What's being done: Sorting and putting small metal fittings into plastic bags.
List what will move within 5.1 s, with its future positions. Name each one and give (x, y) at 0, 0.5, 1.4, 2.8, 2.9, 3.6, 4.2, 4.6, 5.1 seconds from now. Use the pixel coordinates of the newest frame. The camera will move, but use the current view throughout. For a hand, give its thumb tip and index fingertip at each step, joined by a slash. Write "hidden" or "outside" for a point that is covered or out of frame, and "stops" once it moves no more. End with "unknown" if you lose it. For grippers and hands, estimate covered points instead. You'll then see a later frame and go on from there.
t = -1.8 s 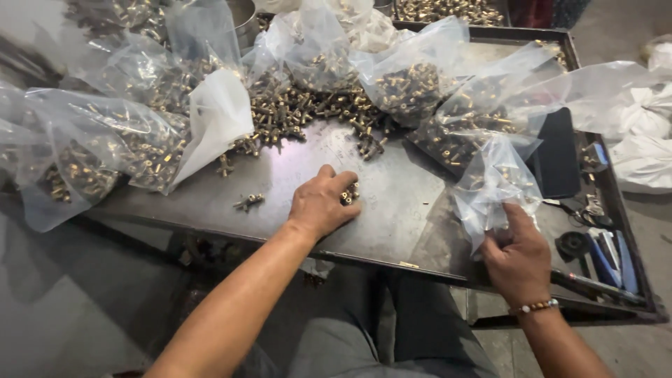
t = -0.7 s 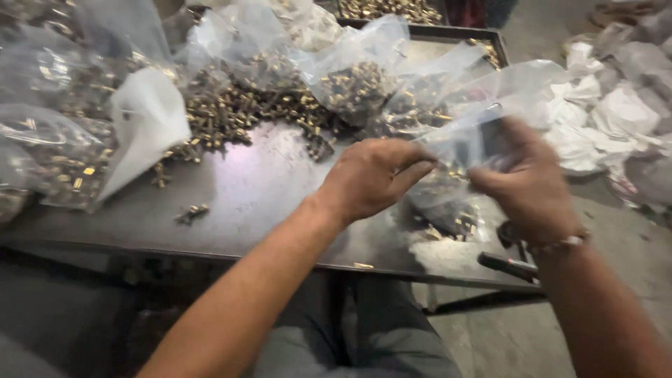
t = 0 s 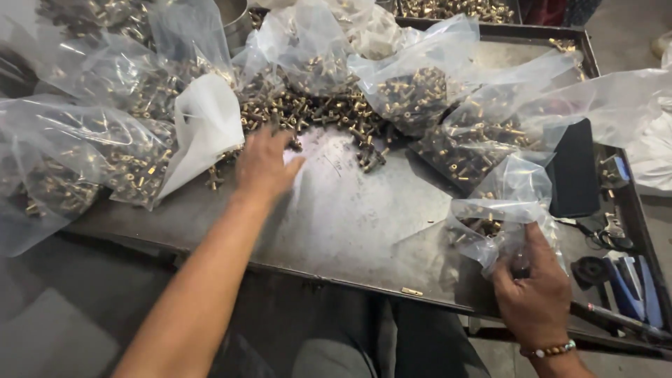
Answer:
clear plastic bag of fittings: (502, 218) (496, 213) (496, 217) (499, 214) (508, 215) (516, 200) (516, 221) (502, 217) (502, 214)
handful of brass fittings: hidden (319, 177) (343, 206) (361, 208) (351, 187) (490, 208) hidden hidden hidden
brass valve fitting: (235, 241) (235, 241) (235, 241) (235, 241) (235, 241) (235, 241) (241, 231) (372, 263) (372, 263)
brass valve fitting: hidden (358, 188) (408, 221) stops
left hand: (303, 160)/(289, 132) (320, 207)/(321, 151) (327, 193)/(329, 174) (372, 211)/(364, 198) (370, 188)/(361, 182) (507, 236)/(505, 198) (256, 228)/(233, 211) (350, 203)/(351, 183) (361, 154)/(367, 131)
right hand: (502, 257)/(529, 219) (498, 253)/(524, 215) (499, 252)/(522, 215) (506, 249)/(536, 205) (520, 238)/(552, 184) (528, 220)/(537, 160) (518, 260)/(563, 207) (511, 259)/(551, 211) (509, 257)/(549, 211)

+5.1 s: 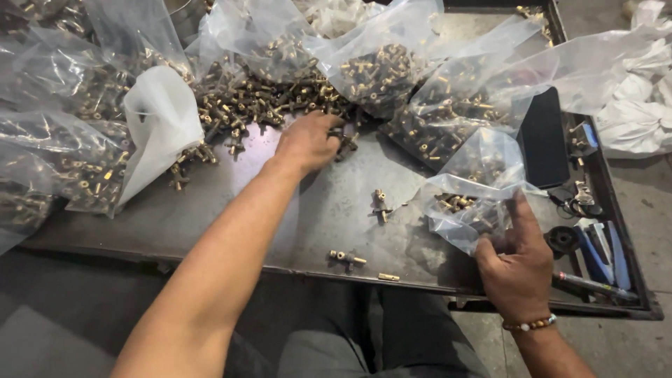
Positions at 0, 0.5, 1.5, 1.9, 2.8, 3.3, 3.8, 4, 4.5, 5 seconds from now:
clear plastic bag of fittings: (475, 196) (473, 199) (467, 198) (474, 198) (481, 186) (486, 177) (461, 196) (458, 197) stops
brass valve fitting: (380, 206) (380, 206) (381, 222) hidden hidden hidden hidden hidden hidden hidden
handful of brass fittings: (343, 140) (370, 197) (365, 200) (399, 206) hidden hidden hidden hidden hidden hidden
handful of brass fittings: hidden hidden hidden hidden hidden hidden hidden (217, 115) (304, 213) (304, 213)
left hand: (331, 142)/(336, 117) (369, 211)/(375, 167) (377, 209)/(364, 171) (400, 221)/(396, 199) (428, 187)/(433, 178) (421, 164)/(446, 145) (269, 127)/(246, 89) (250, 135)/(235, 112) (255, 183)/(253, 157) (246, 206)/(236, 187)
right hand: (484, 239)/(520, 190) (483, 242)/(518, 189) (479, 239)/(517, 186) (484, 234)/(526, 178) (501, 213)/(536, 141) (509, 204)/(540, 128) (450, 241)/(460, 200) (448, 238)/(458, 201) (448, 240)/(457, 199) (447, 244)/(452, 198)

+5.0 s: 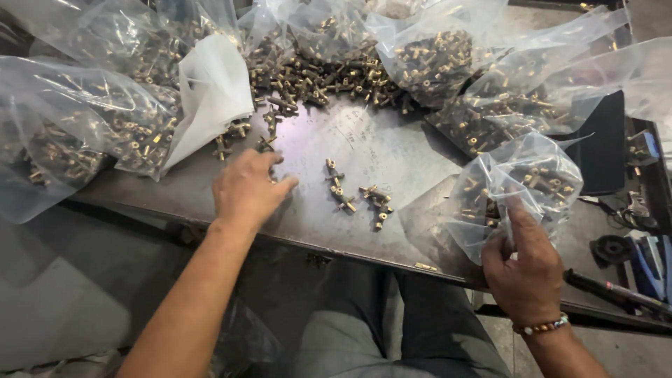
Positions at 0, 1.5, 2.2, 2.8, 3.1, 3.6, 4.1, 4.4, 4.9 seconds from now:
clear plastic bag of fittings: (514, 194) (519, 194) (525, 196) (508, 194) (510, 189) (523, 180) (518, 192) (518, 193) (511, 193)
handful of brass fittings: (357, 195) (401, 206) (345, 218) (361, 212) (402, 199) (506, 188) hidden hidden hidden
left hand: (292, 180)/(283, 161) (413, 237)/(405, 200) (354, 227)/(352, 190) (359, 229)/(367, 202) (411, 219)/(416, 199) (487, 229)/(513, 189) (430, 183)/(426, 160) (292, 142)/(265, 106) (282, 153)/(266, 120)
right hand: (496, 238)/(509, 191) (496, 237)/(513, 194) (503, 234)/(517, 192) (504, 234)/(538, 168) (509, 231)/(545, 149) (537, 211)/(560, 145) (533, 215)/(560, 163) (510, 232)/(515, 197) (508, 234)/(512, 198)

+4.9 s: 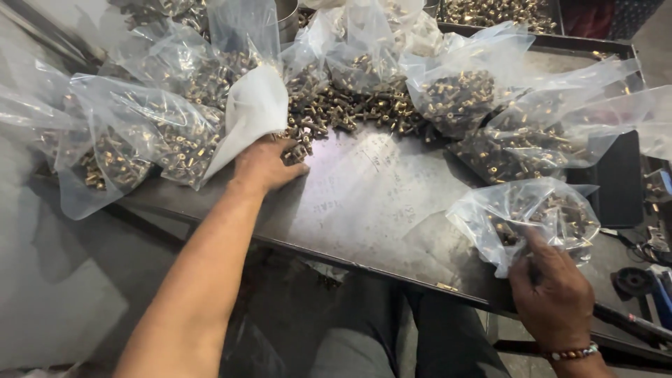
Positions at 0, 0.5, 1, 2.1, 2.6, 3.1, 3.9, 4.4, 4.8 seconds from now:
clear plastic bag of fittings: (525, 220) (522, 218) (524, 219) (522, 217) (517, 223) (501, 214) (543, 221) (527, 219) (527, 219)
handful of brass fittings: (291, 150) (348, 203) (356, 205) (379, 210) (396, 212) (406, 197) hidden hidden hidden
brass valve fitting: hidden hidden hidden (290, 192) (290, 192) (290, 192) (290, 192) (298, 189) (306, 185)
left hand: (307, 172)/(293, 141) (313, 223)/(325, 186) (324, 209)/(324, 175) (386, 239)/(385, 176) (404, 217)/(398, 200) (427, 206)/(424, 194) (485, 209)/(479, 192) (325, 194)/(307, 154) (301, 205)/(297, 166)
right hand: (522, 260)/(526, 226) (521, 256)/(523, 225) (517, 254)/(521, 223) (518, 255)/(521, 223) (522, 256)/(534, 223) (516, 238)/(539, 178) (584, 220)/(623, 162) (544, 253)/(553, 215) (542, 251)/(551, 215)

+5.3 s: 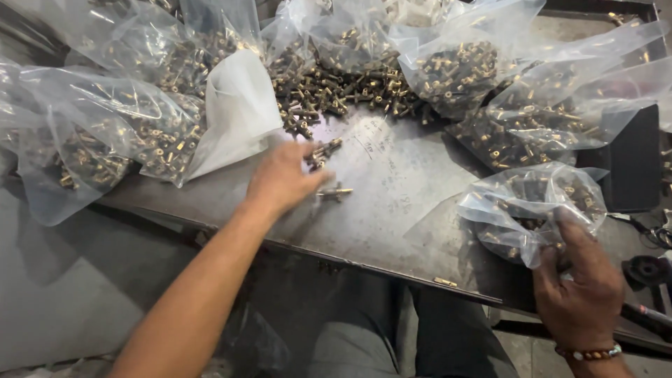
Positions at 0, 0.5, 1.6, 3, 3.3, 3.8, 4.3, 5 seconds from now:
clear plastic bag of fittings: (530, 210) (530, 210) (529, 210) (529, 208) (532, 206) (553, 219) (540, 212) (554, 215)
handful of brass fittings: hidden (318, 147) (345, 191) (376, 215) (373, 209) (568, 204) (533, 203) (546, 212)
left hand: (330, 177)/(316, 146) (301, 142)/(319, 119) (340, 183)/(343, 161) (387, 236)/(383, 198) (382, 222)/(381, 201) (596, 225)/(606, 169) (482, 216)/(510, 187) (563, 238)/(562, 203)
right hand: (548, 247)/(561, 215) (548, 246)/(558, 211) (547, 244)/(556, 210) (546, 246)/(561, 210) (542, 244)/(576, 183) (564, 238)/(594, 171) (571, 236)/(597, 171) (578, 234)/(598, 170)

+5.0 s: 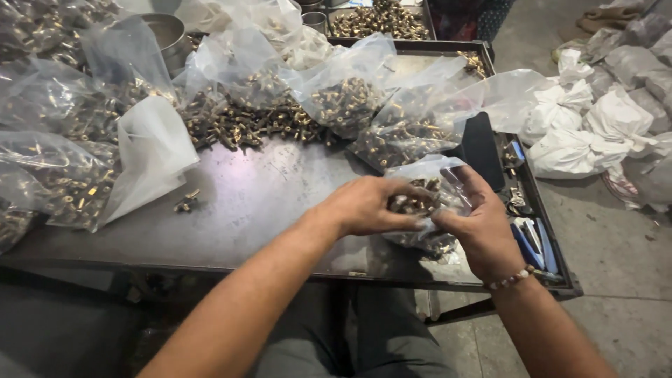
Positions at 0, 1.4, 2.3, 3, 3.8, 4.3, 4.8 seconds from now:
clear plastic bag of fittings: (425, 205) (425, 200) (424, 192) (414, 165) (421, 165) stops
flat empty plastic bags: (151, 153) (151, 153) (151, 153) (151, 153) (151, 153) (168, 141) (163, 143)
left hand: (424, 220)/(425, 194) (394, 168)/(380, 177) (442, 114)/(420, 129) (362, 208)/(351, 191) (332, 234)/(325, 217) (164, 106)/(171, 94) (148, 103)/(148, 104)
right hand: (435, 215)/(440, 165) (442, 209)/(448, 162) (405, 220)/(434, 165) (401, 204)/(416, 146) (404, 247)/(407, 224) (386, 244)/(385, 223) (367, 244)/(372, 222)

